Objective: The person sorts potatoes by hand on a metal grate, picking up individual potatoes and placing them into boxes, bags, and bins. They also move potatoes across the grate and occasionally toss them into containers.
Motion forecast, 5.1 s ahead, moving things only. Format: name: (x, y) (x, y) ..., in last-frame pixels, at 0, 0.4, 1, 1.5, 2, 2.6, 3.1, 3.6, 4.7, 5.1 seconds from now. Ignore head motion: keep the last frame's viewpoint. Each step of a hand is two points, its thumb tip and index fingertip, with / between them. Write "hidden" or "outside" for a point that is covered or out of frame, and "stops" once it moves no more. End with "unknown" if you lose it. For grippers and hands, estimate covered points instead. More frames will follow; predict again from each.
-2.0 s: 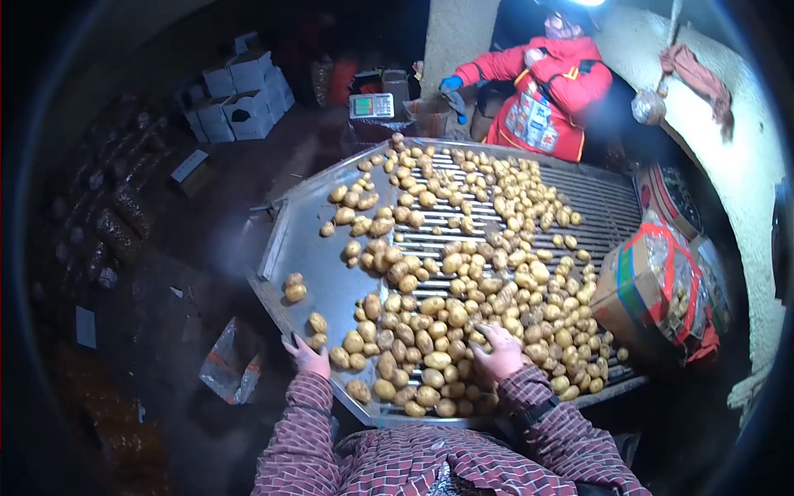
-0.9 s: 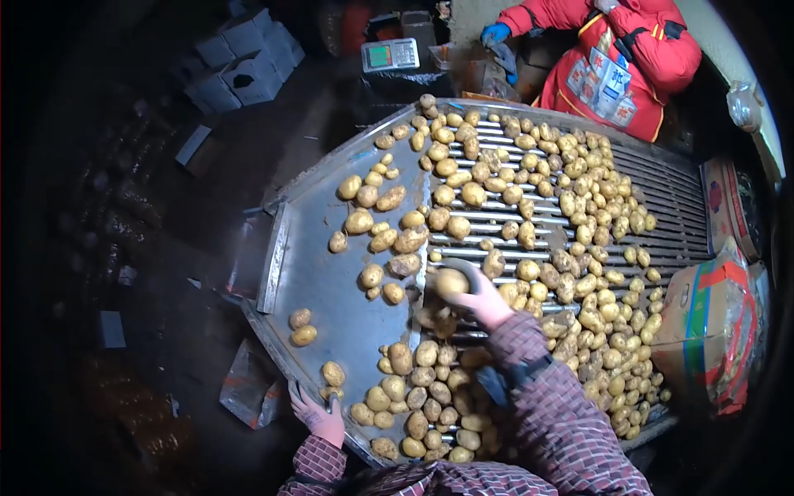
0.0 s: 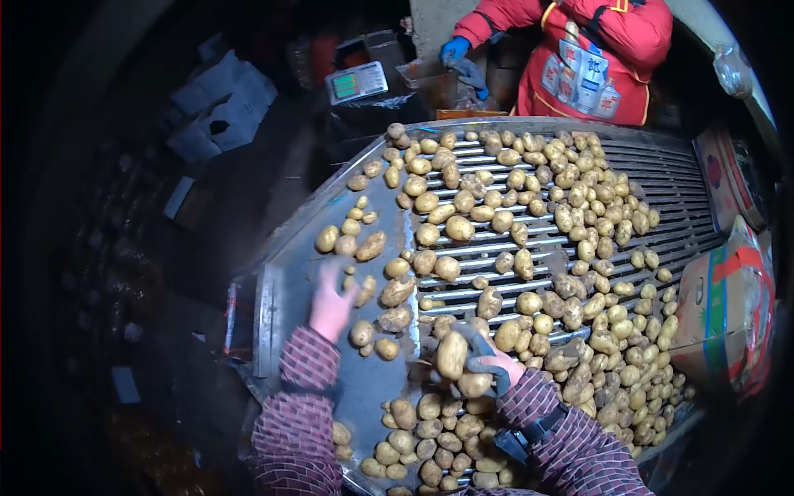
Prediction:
handful of yellow potatoes: (460, 366) (486, 332) (460, 257) (509, 436) outside hidden hidden hidden hidden hidden
round yellow potato: (328, 238) (343, 250) (348, 290) (492, 435) outside hidden hidden hidden hidden hidden
handful of yellow potatoes: hidden hidden hidden hidden hidden hidden hidden hidden outside (625, 458)
left hand: (358, 287)/(347, 260) (355, 259)/(337, 239) (363, 299)/(338, 272) (503, 443)/(500, 417) outside/(605, 483) unknown
right hand: (473, 367)/(451, 327) (479, 344)/(478, 316) (453, 274)/(463, 244) (513, 455)/(508, 414) (607, 487)/(589, 479) unknown

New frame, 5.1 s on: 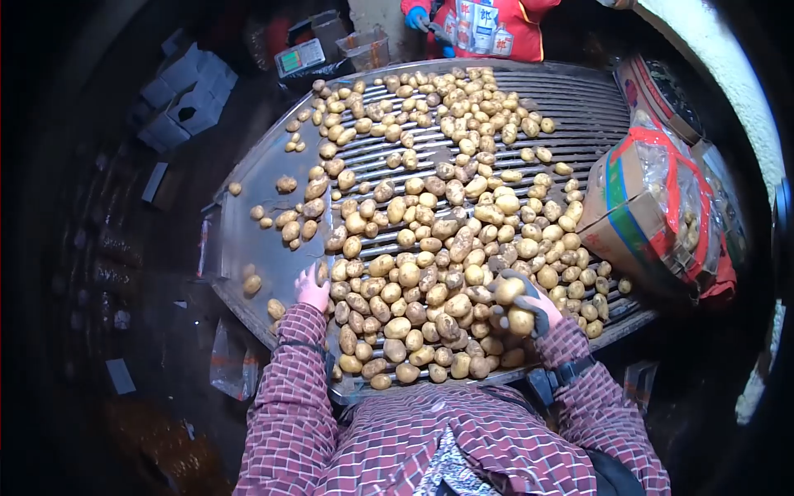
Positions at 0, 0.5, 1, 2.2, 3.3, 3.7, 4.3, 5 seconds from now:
handful of yellow potatoes: (514, 305) (505, 338) (597, 391) hidden hidden hidden hidden hidden
large brownish potato: (321, 270) (439, 300) hidden hidden hidden hidden hidden hidden
handful of blemished potatoes: hidden hidden hidden (309, 187) (349, 253) (567, 357) hidden hidden
small round potato: hidden hidden hidden hidden hidden hidden (569, 381) (203, 365)
left hand: (328, 282)/(311, 262) (421, 301)/(426, 291) (386, 316)/(388, 306) (317, 352)/(300, 336) (314, 351)/(299, 336) (309, 347)/(297, 330) (313, 347)/(300, 330) (227, 375)/(233, 365)
right hand: (521, 299)/(504, 274) (504, 332)/(490, 312) (619, 390)/(607, 378) (312, 207)/(300, 199) (350, 245)/(340, 243) (578, 351)/(565, 346) (583, 373)/(575, 367) (391, 375)/(390, 361)

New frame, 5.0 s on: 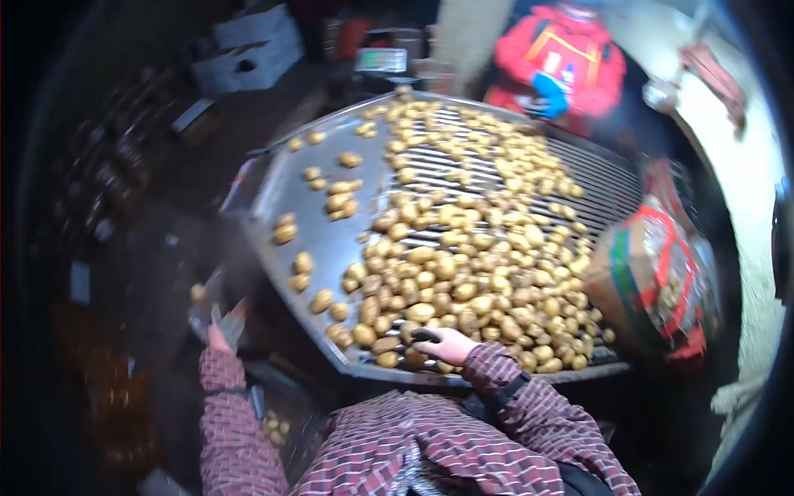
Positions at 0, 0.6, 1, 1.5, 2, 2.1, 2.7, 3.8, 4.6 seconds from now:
pair of muddy oblong potatoes: hidden (496, 216) (499, 240) (587, 391) hidden hidden hidden hidden hidden
left hand: (220, 312)/(228, 306) (305, 310)/(280, 302) (303, 310)/(279, 304) (304, 304)/(282, 302) (304, 304)/(282, 299) (303, 307)/(279, 300) (416, 339)/(418, 293) (412, 236)/(413, 211) (372, 349)/(373, 317)
right hand: (419, 345)/(415, 335) (478, 235)/(476, 228) (498, 236)/(490, 229) (599, 392)/(593, 379) (572, 451)/(565, 446) (564, 376)/(576, 368) (463, 331)/(478, 290) (487, 237)/(498, 213) (458, 256)/(466, 243)

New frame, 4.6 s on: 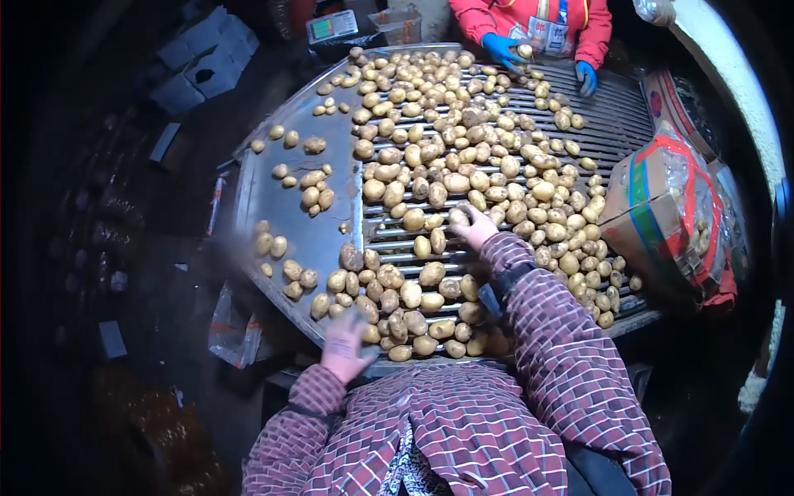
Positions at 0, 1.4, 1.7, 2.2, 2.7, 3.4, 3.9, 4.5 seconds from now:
pair of dirty brown potatoes: (459, 218) (528, 384) (558, 408) hidden hidden hidden hidden hidden
oblong brown potato: hidden hidden hidden hidden (390, 338) (384, 326) (536, 310) hidden
left hand: (376, 351)/(368, 319) (508, 358)/(528, 330) (498, 350)/(510, 336) (408, 282)/(420, 252) (342, 336)/(331, 313) (337, 333)/(329, 313) (340, 313)/(328, 289) (363, 278)/(359, 259)
right hand: (451, 228)/(459, 209) (548, 377)/(524, 356) (579, 406)/(572, 396) (585, 367)/(592, 356) (500, 285)/(501, 258) (387, 344)/(388, 337) (545, 297)/(532, 298) (492, 319)/(495, 296)

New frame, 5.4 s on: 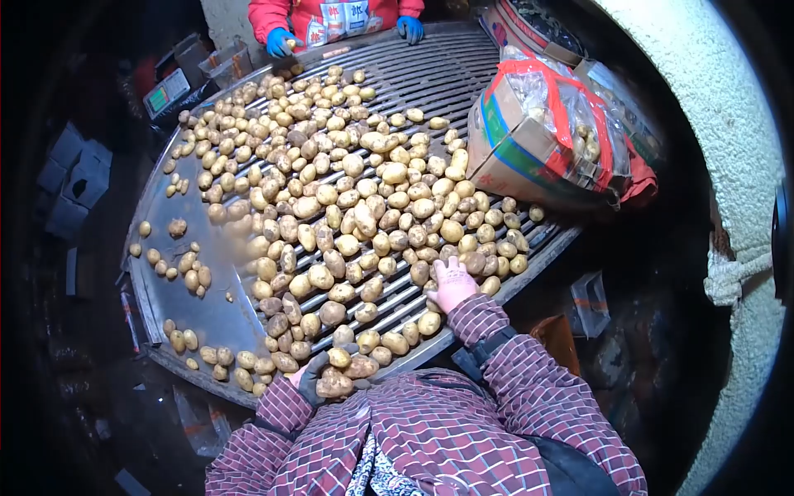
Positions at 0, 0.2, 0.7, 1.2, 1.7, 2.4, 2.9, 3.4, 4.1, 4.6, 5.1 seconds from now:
handful of brown potatoes: (342, 371) (332, 368) (247, 399) (242, 461) hidden hidden hidden hidden hidden hidden hidden
handful of round potatoes: hidden hidden hidden hidden hidden hidden hidden hidden (229, 171) (223, 322) (216, 358)
left hand: (325, 351)/(351, 346) (309, 351)/(334, 346) (222, 402)/(235, 380) (232, 471)/(228, 459) (172, 390)/(170, 390) (274, 197)/(262, 175) (245, 250)/(239, 235) (232, 184)/(228, 168) (256, 178)/(251, 161) (212, 310)/(229, 301) (197, 359)/(208, 336)
right hand: (429, 295)/(437, 265) (422, 295)/(426, 266) (390, 249)/(376, 250) (185, 391)/(189, 390) (375, 265)/(378, 234) (345, 282)/(341, 256) (346, 217)/(352, 190) (343, 220)/(351, 190) (344, 221)/(349, 197) (316, 231)/(320, 214) (241, 344)/(222, 313)

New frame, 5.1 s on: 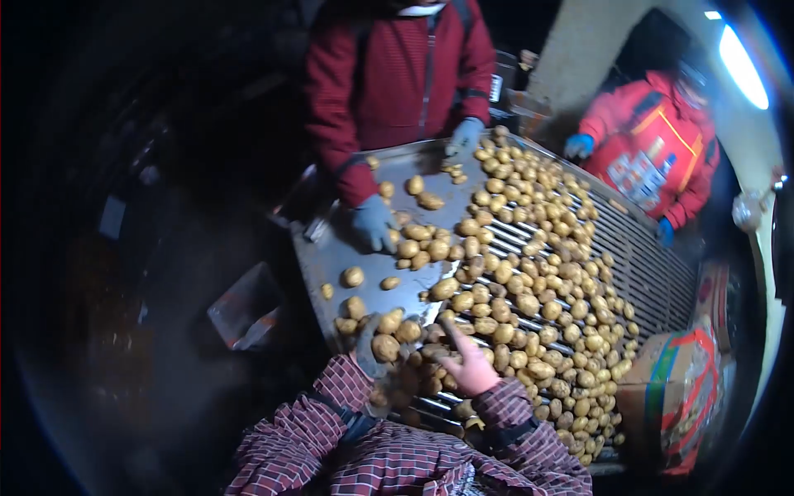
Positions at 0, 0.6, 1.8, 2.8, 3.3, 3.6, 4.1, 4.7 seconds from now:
left hand: (376, 318)/(402, 313) (292, 303)/(293, 305) (325, 313)/(304, 298) (340, 316)/(330, 298) (370, 370)/(352, 348) (369, 381)/(350, 360) (368, 379)/(349, 362) (372, 378)/(357, 362)
right hand: (440, 357)/(450, 322) (540, 432)/(560, 420) (531, 436)/(544, 425) (529, 431)/(543, 424) (590, 399)/(605, 387) (576, 385)/(590, 366) (575, 313)/(585, 303) (583, 290)/(581, 280)

